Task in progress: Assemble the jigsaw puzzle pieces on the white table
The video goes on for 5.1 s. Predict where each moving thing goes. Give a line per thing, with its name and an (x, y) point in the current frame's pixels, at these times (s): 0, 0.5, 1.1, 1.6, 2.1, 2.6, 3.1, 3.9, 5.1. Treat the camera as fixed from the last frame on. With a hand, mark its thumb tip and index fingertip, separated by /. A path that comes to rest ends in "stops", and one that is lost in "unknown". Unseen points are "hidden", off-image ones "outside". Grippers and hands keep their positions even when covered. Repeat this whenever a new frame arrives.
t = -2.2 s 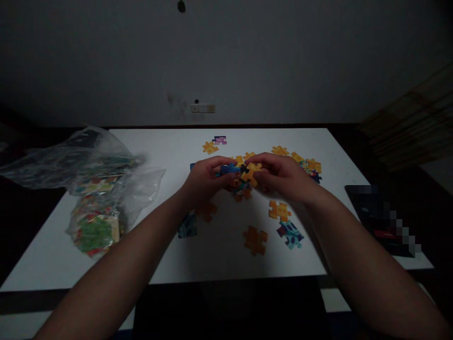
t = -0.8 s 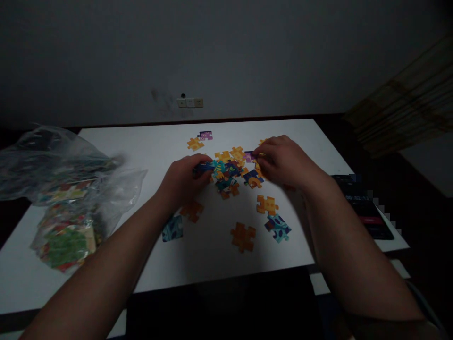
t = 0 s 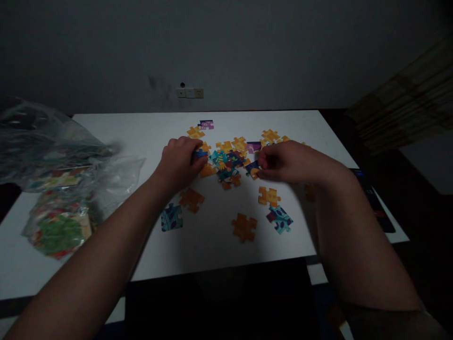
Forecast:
orange puzzle piece: (244, 228) (244, 228) (244, 228) (241, 224) (239, 221) (240, 206) (221, 164) (223, 164) (243, 207)
yellow-orange puzzle piece: hidden hidden (264, 157) (263, 155) (260, 153) (261, 165) (252, 161) (246, 162) hidden
left hand: (205, 157)/(204, 148) (210, 165)/(210, 150) (241, 222)/(245, 201) (237, 244)/(247, 210) (232, 224)/(233, 217) (234, 214)/(242, 209) (233, 178)/(231, 173) (229, 168)/(227, 180) (231, 186)/(230, 178)
right hand: (261, 174)/(268, 170) (253, 175)/(258, 172) (272, 153)/(269, 152) (265, 158)/(264, 149) (259, 159)/(258, 153) (257, 170)/(256, 160) (245, 164)/(256, 160) (241, 164)/(254, 161) (265, 153)/(253, 150)

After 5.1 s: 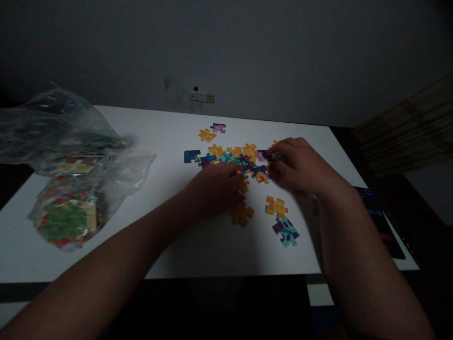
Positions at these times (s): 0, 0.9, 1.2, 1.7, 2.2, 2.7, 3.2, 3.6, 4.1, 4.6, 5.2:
navy and orange puzzle piece: (260, 174) (281, 154) (279, 156) hidden hidden hidden hidden hidden hidden hidden hidden
teal and orange striped puzzle piece: (240, 161) (240, 161) (240, 161) (240, 161) (240, 161) (249, 157) (278, 152) hidden hidden hidden hidden
left hand: (239, 191)/(238, 183) (235, 189)/(243, 177) (231, 187)/(238, 174) (233, 189)/(239, 180) (230, 186)/(236, 176) (226, 180)/(226, 158) (225, 180)/(227, 164) (226, 182)/(232, 172) (200, 167)/(210, 148) (192, 160)/(196, 153) (174, 214)/(180, 198)
right hand: (275, 162)/(264, 158) (273, 159)/(268, 154) (285, 154)/(278, 152) (263, 176)/(247, 169) (260, 174)/(245, 163) (250, 172)/(246, 166) (281, 159)/(280, 156) (268, 164)/(263, 158) (258, 170)/(254, 166) (259, 173)/(254, 167) (255, 168)/(251, 169)

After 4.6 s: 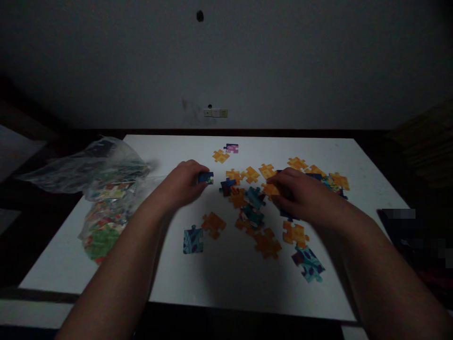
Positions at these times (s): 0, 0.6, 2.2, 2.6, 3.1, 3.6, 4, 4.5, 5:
dark blue corner puzzle piece: (205, 178) (213, 177) (213, 177) (215, 175) (213, 163) (212, 152) (211, 144) (209, 145) (207, 146)
pink puzzle piece: (232, 148) (232, 148) (232, 147) (246, 152) (246, 152) (246, 152) (246, 152) (246, 152) (257, 154)
teal leaf-patterned corner puzzle piece: (193, 241) (195, 240) (191, 254) stops
orange corner puzzle piece: (348, 233) (348, 233) (348, 233) (348, 233) (348, 233) (348, 233) (348, 233) (349, 240) (356, 248)
left hand: (207, 182)/(211, 173) (191, 237)/(197, 220) (232, 150)/(231, 145) (215, 184)/(219, 175) (207, 145)/(207, 137) unknown
right hand: (275, 194)/(269, 187) (270, 189)/(266, 189) (282, 178)/(273, 177) (281, 178)/(273, 179) (275, 182)/(271, 183) (282, 177)/(278, 177) (390, 181)/(357, 167) (342, 284)/(343, 253) (330, 305)/(320, 288)

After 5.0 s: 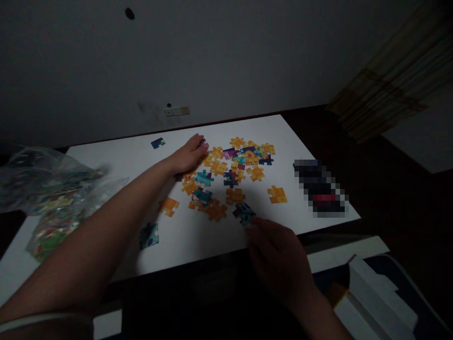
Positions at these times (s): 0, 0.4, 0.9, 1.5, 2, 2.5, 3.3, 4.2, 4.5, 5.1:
orange puzzle piece: (169, 206) (169, 207) (168, 188) (181, 176) (174, 175) (183, 194) (197, 216) stops
teal and maroon puzzle piece: (244, 213) (238, 206) hidden hidden hidden hidden hidden hidden hidden hidden
blue and red puzzle piece: (179, 175) (179, 175) (179, 175) hidden hidden hidden (184, 174) (165, 177) hidden hidden
turquoise puzzle piece: (204, 178) (204, 178) (204, 178) (204, 178) (204, 178) (204, 178) (204, 178) (175, 172) (173, 176) (167, 176)
dark teal puzzle piece: (203, 195) (203, 195) (203, 195) (204, 194) (205, 193) (218, 182) hidden (219, 197) (219, 197) (172, 177)
left hand: (205, 149)/(202, 140) (173, 212)/(180, 186) (176, 194)/(178, 190) (179, 181)/(184, 167) (172, 178)/(177, 163) (180, 197)/(187, 189) (182, 181)/(185, 166) (153, 172)/(160, 164) (167, 179)/(172, 171) (154, 178)/(164, 166)
right hand: (257, 239)/(250, 230) (241, 228)/(235, 220) (215, 218)/(217, 208) (188, 178)/(187, 166) (207, 198)/(207, 193) (219, 186)/(217, 179) (201, 207)/(197, 199) (176, 167)/(171, 162) (194, 171)/(191, 169) (174, 173)/(168, 171)

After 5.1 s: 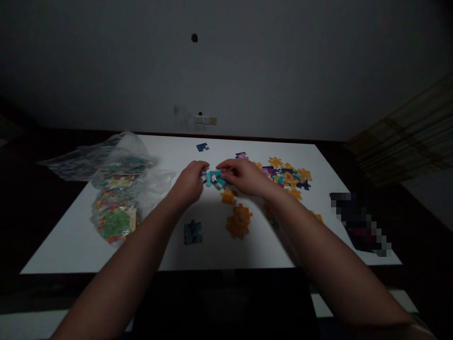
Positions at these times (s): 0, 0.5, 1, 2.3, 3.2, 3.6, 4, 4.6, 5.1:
pink puzzle piece: (241, 156) (241, 156) (212, 172) (234, 161) (241, 153) (245, 149) stops
purple puzzle piece: (268, 170) (268, 170) (268, 170) (266, 161) (257, 151) stops
navy patterned puzzle piece: hidden hidden hidden (267, 194) (267, 194) (259, 182) (249, 168) (219, 165) (219, 163)
light blue and white puzzle piece: hidden hidden hidden hidden (281, 171) (281, 171) (281, 171) (285, 167) (288, 164)
left hand: (199, 176)/(210, 167) (215, 183)/(214, 170) (215, 181)/(205, 154) (232, 164)/(232, 159) (257, 154)/(255, 148) (275, 195)/(275, 189) (253, 161)/(251, 163) (223, 160)/(220, 159) (279, 188)/(272, 182)
right hand: (223, 176)/(216, 173) (243, 159)/(235, 155) (213, 169)/(209, 165) (267, 158)/(264, 157) (291, 185)/(283, 177) (298, 181)/(291, 174) (292, 172)/(287, 166) (279, 174)/(278, 171) (287, 166)/(284, 163)

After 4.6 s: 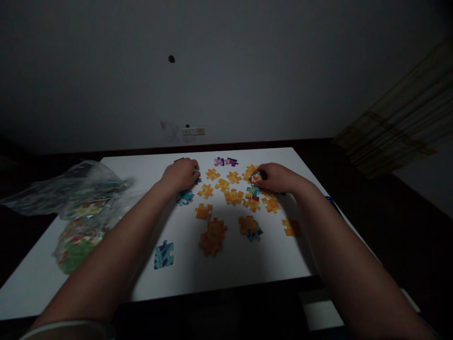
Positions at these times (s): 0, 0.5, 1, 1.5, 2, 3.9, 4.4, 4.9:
light blue and white puzzle piece: (261, 175) (264, 172) (263, 173) (265, 158) (265, 160) hidden hidden hidden
teal and orange multicolored puzzle piece: (253, 193) (253, 192) (254, 190) (248, 193) (244, 155) hidden (246, 154) (246, 154)
navy and red puzzle piece: hidden hidden (280, 187) (280, 187) (280, 187) (278, 186) (285, 181) (263, 160)
left hand: (199, 174)/(197, 173) (254, 197)/(249, 191) (252, 200)/(254, 194) (247, 199)/(252, 192) (243, 153)/(244, 151) (256, 148)/(259, 144) (245, 153)/(245, 151) unknown
right hand: (256, 182)/(256, 179) (263, 174)/(260, 170) (266, 178)/(261, 173) (267, 157)/(266, 155) (280, 158)/(279, 157) (280, 194)/(275, 189) (278, 178)/(279, 177) (264, 159)/(260, 158)

